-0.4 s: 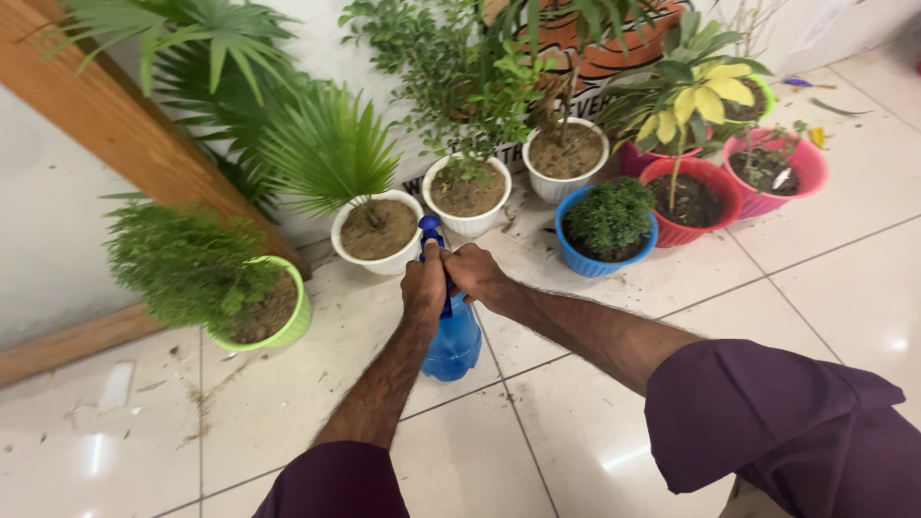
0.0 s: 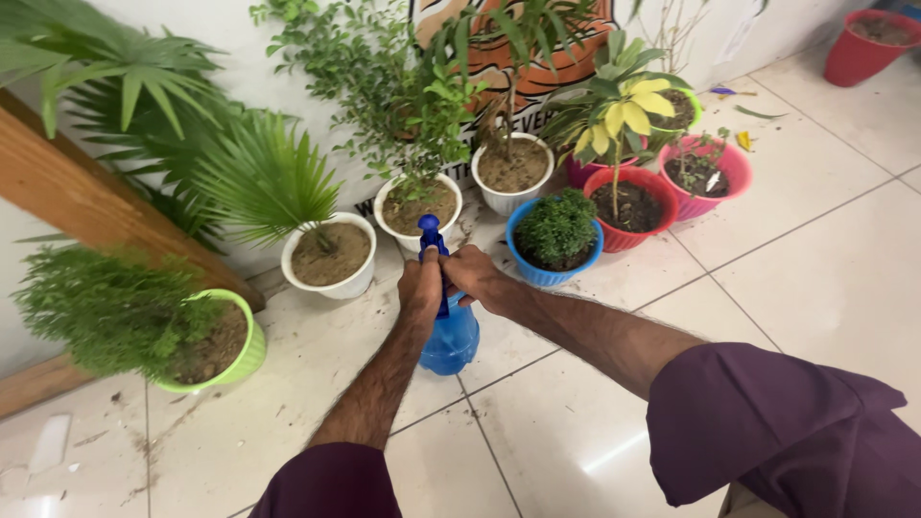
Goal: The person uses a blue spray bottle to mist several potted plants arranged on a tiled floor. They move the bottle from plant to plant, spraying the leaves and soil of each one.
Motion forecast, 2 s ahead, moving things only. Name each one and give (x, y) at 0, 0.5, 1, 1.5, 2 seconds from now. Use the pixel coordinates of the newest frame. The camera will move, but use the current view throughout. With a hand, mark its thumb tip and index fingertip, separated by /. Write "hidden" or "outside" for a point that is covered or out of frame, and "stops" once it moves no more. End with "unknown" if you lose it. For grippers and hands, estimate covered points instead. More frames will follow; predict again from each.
blue spray bottle: (446, 312) (468, 300) (493, 296) (506, 299) (539, 279)
left hand: (432, 245)/(430, 266) (466, 233)/(465, 256) (498, 218)/(484, 245) (512, 209)/(496, 241) (542, 195)/(536, 222)
right hand: (434, 255)/(438, 275) (469, 242)/(469, 264) (504, 225)/(496, 254) (519, 218)/(514, 251) (557, 198)/(552, 224)

